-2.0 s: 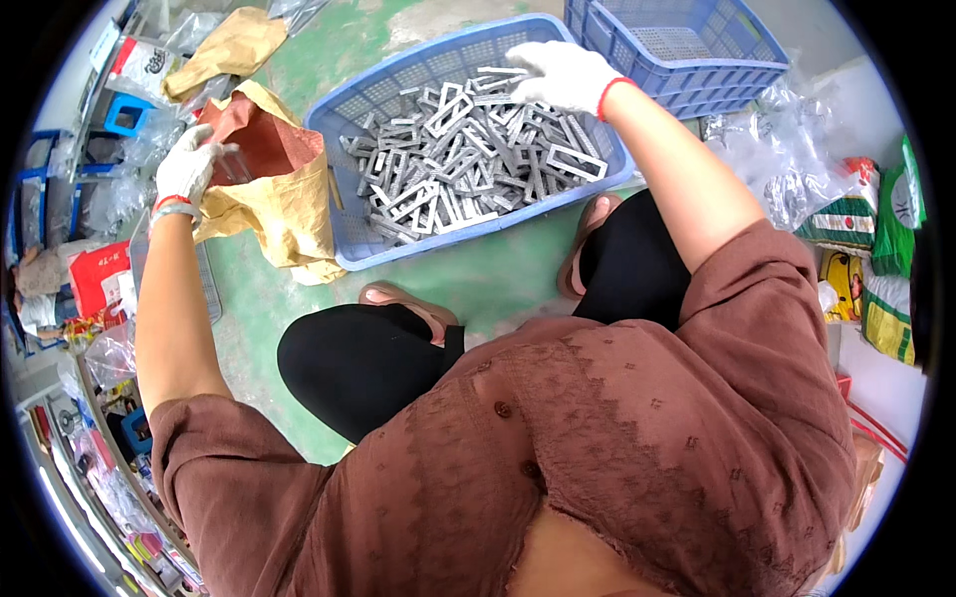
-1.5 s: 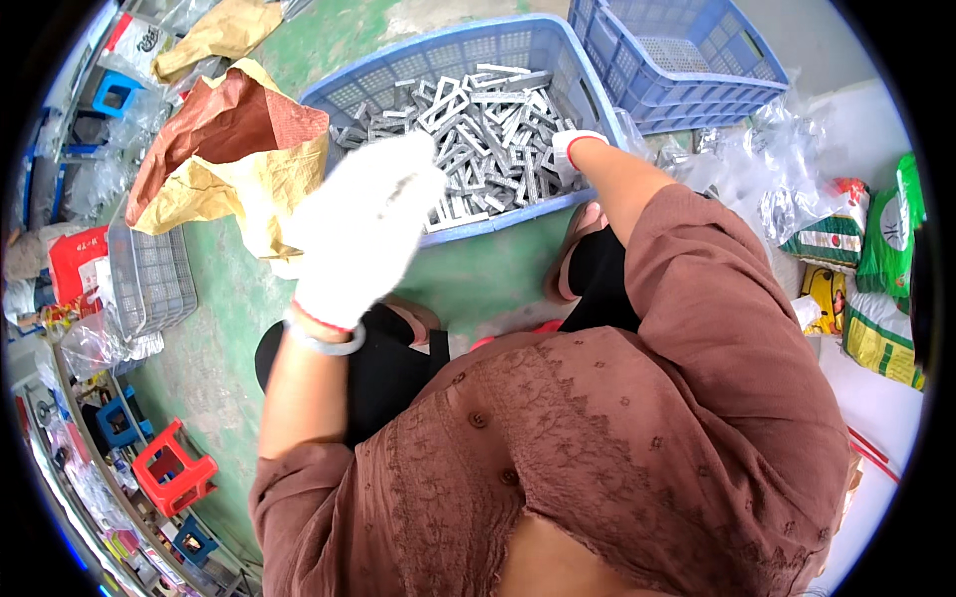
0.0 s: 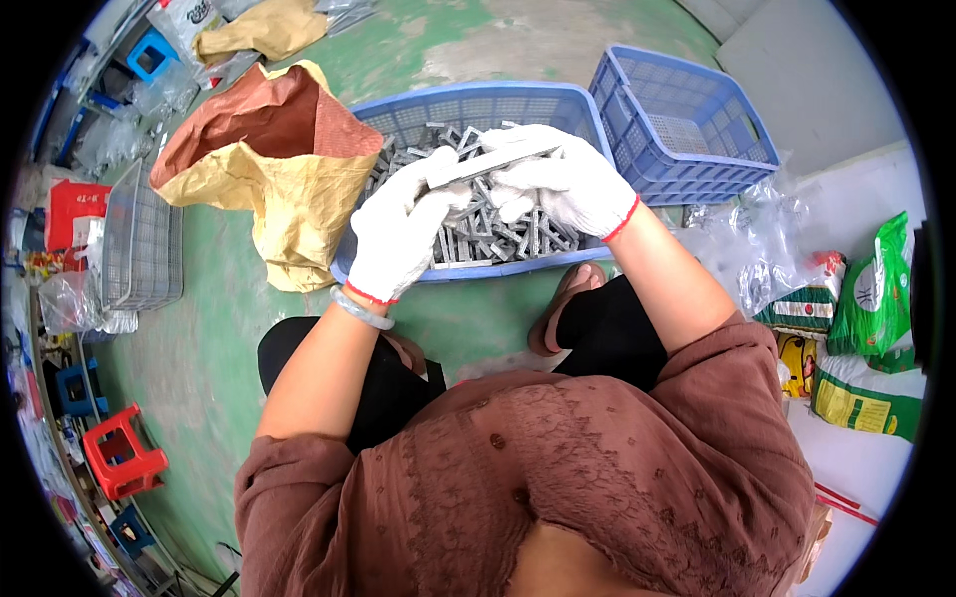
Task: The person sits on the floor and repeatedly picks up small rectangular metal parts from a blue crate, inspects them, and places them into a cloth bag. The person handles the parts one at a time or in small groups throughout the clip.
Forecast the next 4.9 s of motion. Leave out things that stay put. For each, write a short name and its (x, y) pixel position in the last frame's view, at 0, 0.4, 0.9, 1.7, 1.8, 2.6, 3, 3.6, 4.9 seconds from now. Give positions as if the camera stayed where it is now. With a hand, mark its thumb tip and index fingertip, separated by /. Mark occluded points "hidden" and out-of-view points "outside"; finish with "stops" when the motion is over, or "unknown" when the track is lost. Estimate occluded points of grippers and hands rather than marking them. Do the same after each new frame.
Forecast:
rectangular metal frame: (494, 161) (499, 163) (491, 172) (455, 186) (451, 198) (413, 262) (281, 106) (322, 144) hidden
left hand: (442, 192)/(446, 158) (443, 193)/(443, 159) (453, 203)/(436, 140) (408, 161)/(422, 141) (408, 164)/(420, 145) (419, 182)/(433, 171) (223, 67)/(243, 33) (270, 95)/(236, 71) (462, 193)/(457, 166)
right hand: (515, 169)/(486, 143) (520, 173)/(495, 144) (526, 180)/(503, 111) (489, 190)/(476, 125) (493, 180)/(477, 131) (531, 196)/(551, 163) (538, 172)/(539, 159) (528, 162)/(529, 165) (559, 181)/(549, 112)

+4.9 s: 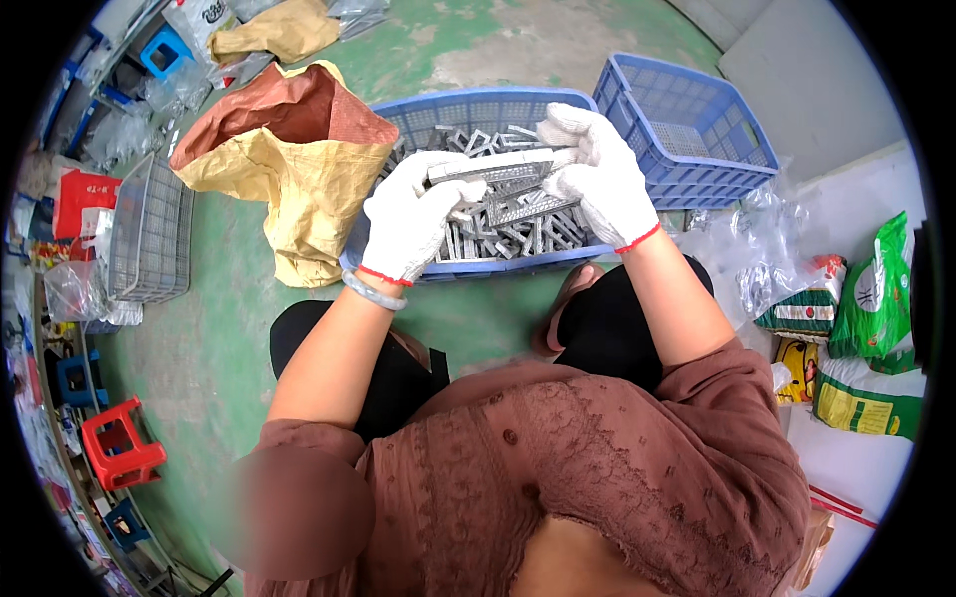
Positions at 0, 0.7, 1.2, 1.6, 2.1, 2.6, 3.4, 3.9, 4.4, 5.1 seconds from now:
rectangular metal frame: (490, 166) (502, 169) (503, 164) (502, 161) (482, 171) (443, 233) (458, 232) hidden hidden hidden
rectangular metal frame: (530, 204) (529, 202) (529, 204) (526, 203) (523, 189) (519, 174) (500, 158) (500, 162) (499, 161) (500, 169)
left hand: (468, 184)/(464, 160) (464, 193)/(471, 155) (476, 178)/(466, 146) (487, 175)/(464, 139) (466, 174)/(427, 129) (418, 186)/(435, 138) (465, 179)/(466, 148) stops
right hand: (560, 175)/(551, 111) (557, 175)/(541, 142) (552, 173)/(540, 147) (551, 176)/(535, 149) (539, 177)/(521, 136) (555, 160)/(554, 103) (534, 164)/(525, 140) (541, 166)/(524, 136) (533, 175)/(521, 138) (541, 173)/(531, 111)

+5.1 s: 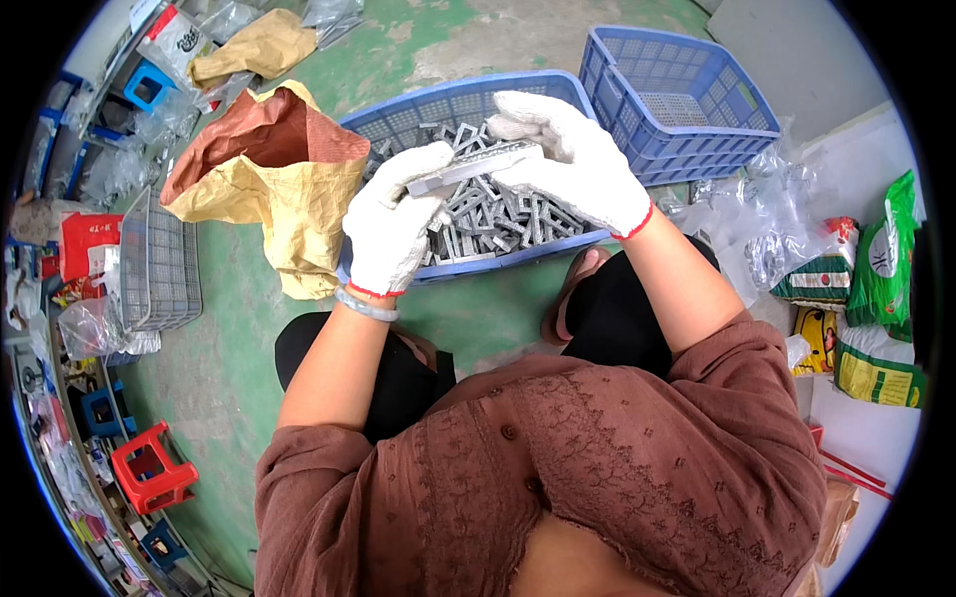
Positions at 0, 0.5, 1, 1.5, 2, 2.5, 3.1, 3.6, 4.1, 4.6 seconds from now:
rectangular metal frame: hidden hidden (443, 260) (438, 248) (226, 106) hidden hidden hidden hidden hidden
rectangular metal frame: (475, 169) (471, 174) (472, 163) (455, 173) (223, 48) hidden hidden hidden hidden hidden
left hand: (437, 185)/(439, 152) (443, 186)/(443, 152) (461, 196)/(463, 163) (425, 181)/(432, 151) (200, 63)/(207, 42) (237, 119)/(229, 104) (297, 276)/(290, 229) (234, 251)/(230, 247) (297, 265)/(282, 228) (203, 255)/(204, 221)
right hand: (517, 167)/(501, 102) (518, 170)/(500, 109) (511, 184)/(494, 106) (503, 187)/(485, 102) (513, 144)/(520, 80) (524, 126)/(535, 88) (524, 142)/(526, 107) (525, 147)/(523, 108) (531, 143)/(534, 111) (529, 146)/(530, 115)

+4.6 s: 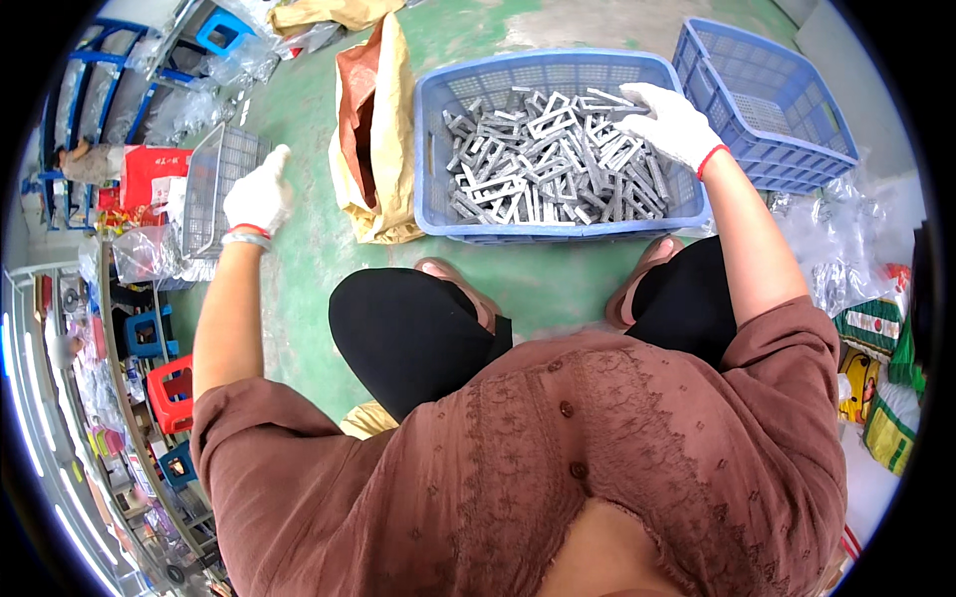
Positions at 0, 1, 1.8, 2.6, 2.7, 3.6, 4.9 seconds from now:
rectangular metal frame: hidden hidden hidden hidden hidden (596, 121) (557, 167)
left hand: (280, 184)/(284, 152) (246, 175)/(246, 183) (506, 172)/(485, 143) (525, 198)/(518, 173) (526, 198)/(519, 172) (536, 153)/(517, 148) (548, 109)/(544, 118)
right hand: (622, 121)/(625, 92) (632, 133)/(633, 99) (645, 150)/(636, 141) (630, 161)/(618, 143) (631, 161)/(618, 144) (612, 129)/(601, 128) (559, 144)/(552, 151)

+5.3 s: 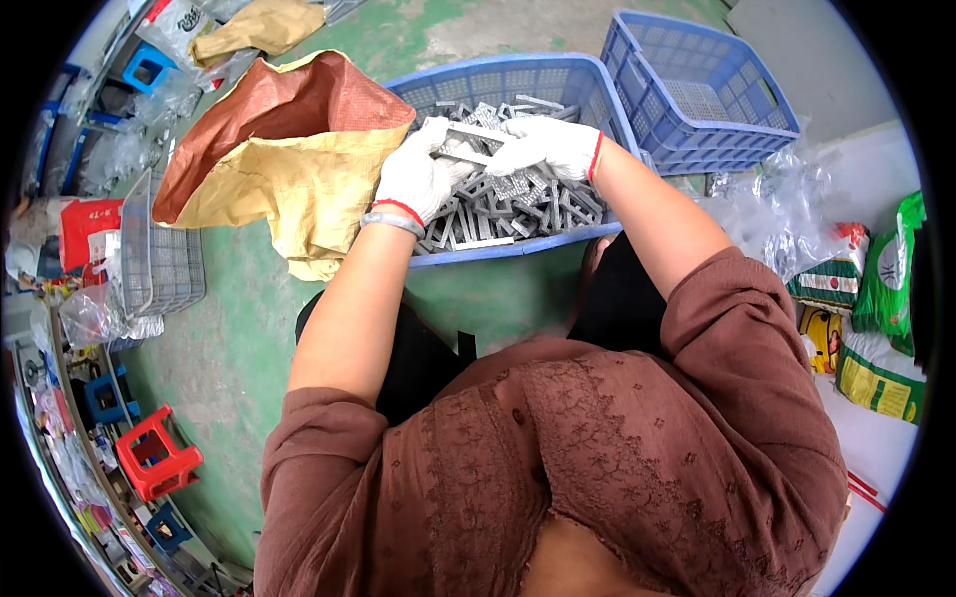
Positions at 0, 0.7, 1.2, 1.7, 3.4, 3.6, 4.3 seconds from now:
rectangular metal frame: (471, 143) (484, 144) (475, 125) (486, 123) (500, 218) hidden hidden
rectangular metal frame: (511, 182) (512, 146) (513, 121) (526, 107) (507, 103) (510, 112) (506, 120)
left hand: (438, 125)/(448, 124) (451, 148)/(460, 113) (452, 125)/(451, 99) (461, 157)/(474, 126) (502, 145)/(496, 143) (495, 142)/(474, 127) (470, 150)/(459, 125)
right hand: (489, 164)/(480, 155) (510, 195)/(509, 173) (514, 143)/(499, 131) (535, 125)/(528, 113) (511, 129)/(498, 93) (508, 138)/(495, 118) (505, 143)/(488, 137)

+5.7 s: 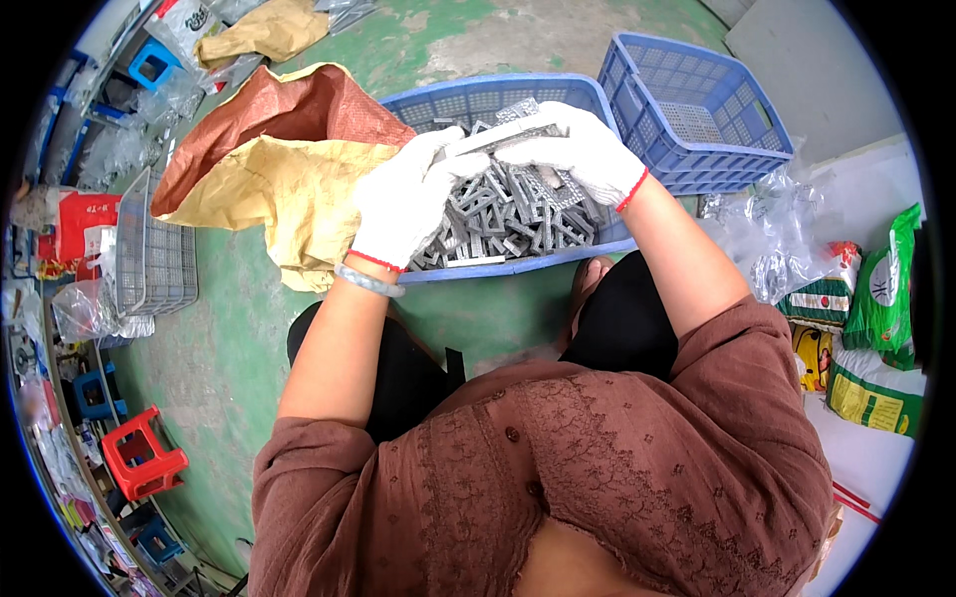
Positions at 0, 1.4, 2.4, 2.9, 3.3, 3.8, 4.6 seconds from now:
rectangular metal frame: (497, 136) (258, 56) hidden hidden hidden hidden hidden
rectangular metal frame: (541, 157) (531, 125) (508, 169) (496, 185) (456, 154) (459, 152) (482, 149)
rectangular metal frame: hidden (544, 115) (527, 151) (518, 167) (534, 182) (521, 178) (533, 158)
left hand: (464, 168)/(454, 139) (252, 58)/(238, 38) (506, 169)/(479, 127) (455, 163)/(454, 125) (418, 144)/(418, 121) (425, 143)/(412, 122) (460, 167)/(431, 122)
right hand: (508, 158)/(499, 143) (512, 146)/(526, 126) (517, 150)/(504, 146) (512, 166)/(491, 151) (513, 144)/(503, 155) (511, 136)/(488, 151) (522, 124)/(511, 130)

